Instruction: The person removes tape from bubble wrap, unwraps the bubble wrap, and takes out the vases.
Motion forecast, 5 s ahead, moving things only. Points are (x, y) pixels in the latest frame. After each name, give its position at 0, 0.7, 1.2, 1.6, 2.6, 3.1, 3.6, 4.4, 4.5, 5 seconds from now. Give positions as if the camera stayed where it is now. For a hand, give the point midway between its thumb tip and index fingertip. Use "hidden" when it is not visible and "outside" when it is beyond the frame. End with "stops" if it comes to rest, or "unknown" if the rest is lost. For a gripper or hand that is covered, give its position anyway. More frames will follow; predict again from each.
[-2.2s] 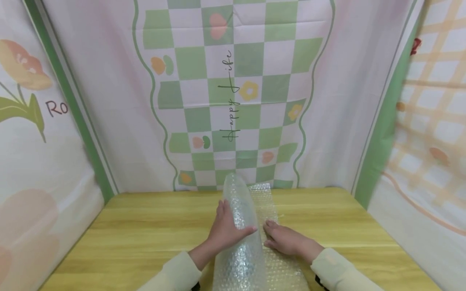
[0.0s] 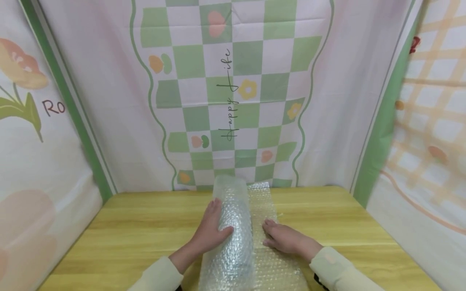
clear bubble wrap sheet: (243, 241) (243, 241) (242, 244) (241, 244) (239, 241) (236, 241) (233, 239) (231, 239) stops
left hand: (235, 213) (242, 212) (246, 217) (244, 216) (235, 214) (223, 214) (213, 217) (211, 223) (210, 223) (201, 220)

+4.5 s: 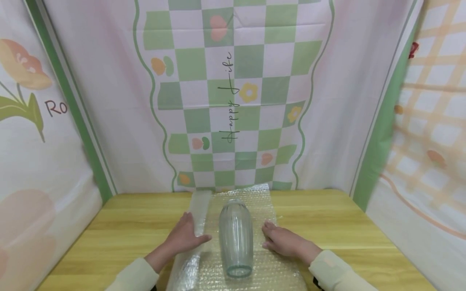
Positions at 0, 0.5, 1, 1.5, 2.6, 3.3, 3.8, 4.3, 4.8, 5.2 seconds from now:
clear bubble wrap sheet: (230, 241) (227, 240) (225, 240) (222, 239) (217, 239) stops
left hand: (210, 225) (200, 222) (194, 219) (185, 222) (172, 232) (171, 235) (170, 236) (169, 235) (173, 235) (175, 238)

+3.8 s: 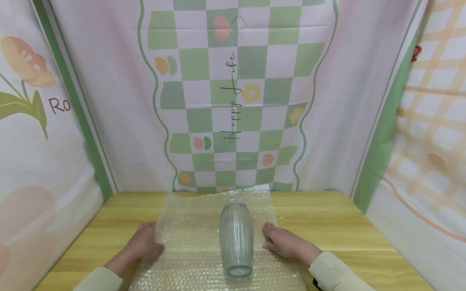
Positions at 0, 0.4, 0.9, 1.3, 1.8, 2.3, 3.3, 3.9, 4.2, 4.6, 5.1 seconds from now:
left hand: (170, 235) (170, 234) (174, 234) (176, 237) (179, 237) (180, 242) unknown

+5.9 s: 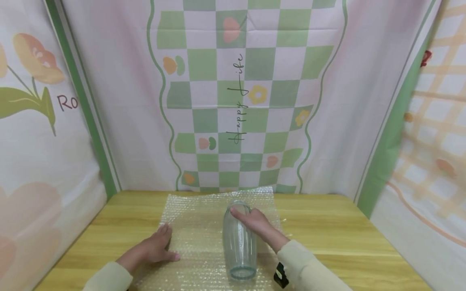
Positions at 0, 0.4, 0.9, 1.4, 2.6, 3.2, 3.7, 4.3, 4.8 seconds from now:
ribbed glass vase: (240, 240) (240, 240) (241, 240) (242, 240) (257, 215) (272, 207) (285, 200) (304, 196) (325, 200)
right hand: (251, 212) (250, 215) (245, 220) (248, 219) (268, 194) (288, 184) (300, 184) (317, 185) (337, 189)

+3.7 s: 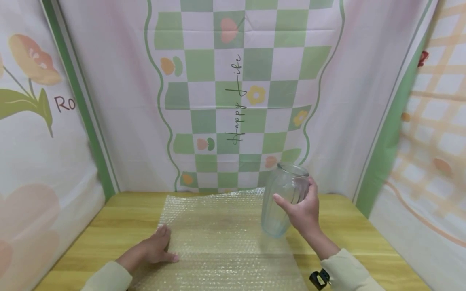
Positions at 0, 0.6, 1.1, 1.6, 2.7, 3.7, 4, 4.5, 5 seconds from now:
ribbed glass vase: (284, 200) (303, 196) (324, 200) (352, 203) (388, 220) (387, 224) (387, 225) (387, 224) hidden
right hand: (299, 185) (315, 186) (336, 190) (365, 192) (402, 207) (401, 211) stops

